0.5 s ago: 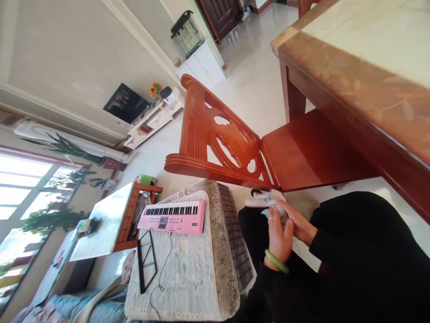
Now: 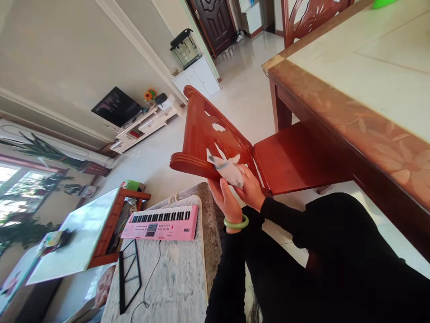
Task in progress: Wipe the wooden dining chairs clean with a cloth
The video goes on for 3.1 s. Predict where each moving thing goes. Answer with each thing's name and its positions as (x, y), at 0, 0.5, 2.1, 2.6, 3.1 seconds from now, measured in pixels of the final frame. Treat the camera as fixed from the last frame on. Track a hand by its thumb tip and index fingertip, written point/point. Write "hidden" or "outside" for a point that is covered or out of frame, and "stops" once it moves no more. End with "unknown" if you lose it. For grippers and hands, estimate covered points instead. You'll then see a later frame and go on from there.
light grey cleaning cloth: (228, 169) (285, 174) (269, 164) (318, 153) (277, 163)
left hand: (219, 177)/(210, 171) (259, 194)/(257, 188) (282, 168)/(284, 161) (317, 170)/(308, 163) (291, 167)/(284, 159)
right hand: (232, 182)/(229, 167) (288, 158)/(284, 168) (268, 173)/(266, 165) (310, 154)/(328, 146) (273, 167)/(275, 157)

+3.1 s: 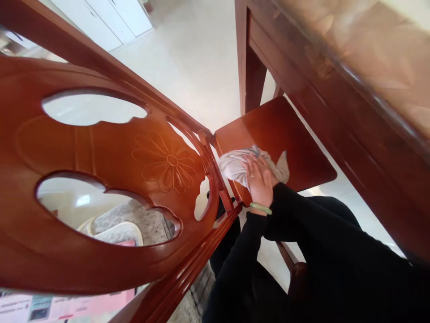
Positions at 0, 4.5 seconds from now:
light grey cleaning cloth: (249, 165) (231, 154)
left hand: (269, 171)/(259, 158) (233, 213)/(225, 207)
right hand: (244, 170)/(245, 154) (221, 155)/(218, 142)

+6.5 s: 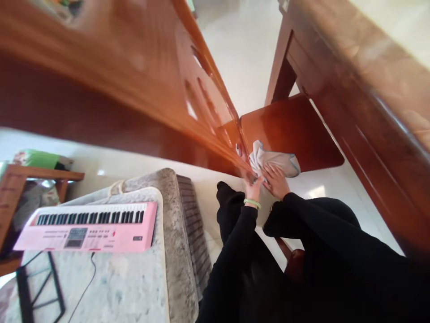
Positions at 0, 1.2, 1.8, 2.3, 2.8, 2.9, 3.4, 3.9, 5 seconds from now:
light grey cleaning cloth: (272, 162) (255, 173) (257, 203) (188, 139) (252, 184) (250, 184) (208, 145) (263, 187) (163, 82)
left hand: (263, 175)/(248, 171) (252, 181)/(251, 184) (267, 211)/(251, 196) (180, 151)/(137, 121) (260, 183)/(238, 172) (254, 189)/(227, 175) (209, 164)/(171, 132) (265, 187)/(248, 173) outside
right hand: (262, 180)/(258, 171) (252, 181)/(255, 169) (265, 212)/(258, 201) (176, 168)/(181, 90) (253, 189)/(248, 173) (250, 193)/(249, 176) (205, 172)/(206, 114) (258, 191)/(256, 184) outside

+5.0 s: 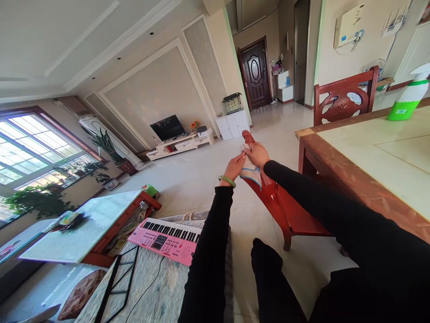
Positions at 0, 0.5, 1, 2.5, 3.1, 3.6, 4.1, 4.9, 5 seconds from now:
light grey cleaning cloth: (251, 169) (253, 163) (248, 143) (248, 145) (252, 143) (273, 173) (256, 152) (265, 168) (266, 171)
left hand: (244, 158)/(247, 153) (245, 161)/(249, 155) (244, 140)/(248, 138) (241, 145)/(247, 140) (250, 143)/(250, 137) (253, 151)/(254, 144) (249, 153)/(253, 143) stops
right hand: (245, 150)/(245, 147) (248, 157)/(241, 154) (247, 137)/(243, 136) (244, 140)/(242, 138) (253, 142)/(252, 137) (270, 169)/(273, 159) (257, 152)/(256, 148) (264, 168)/(262, 164) (265, 170)/(265, 167)

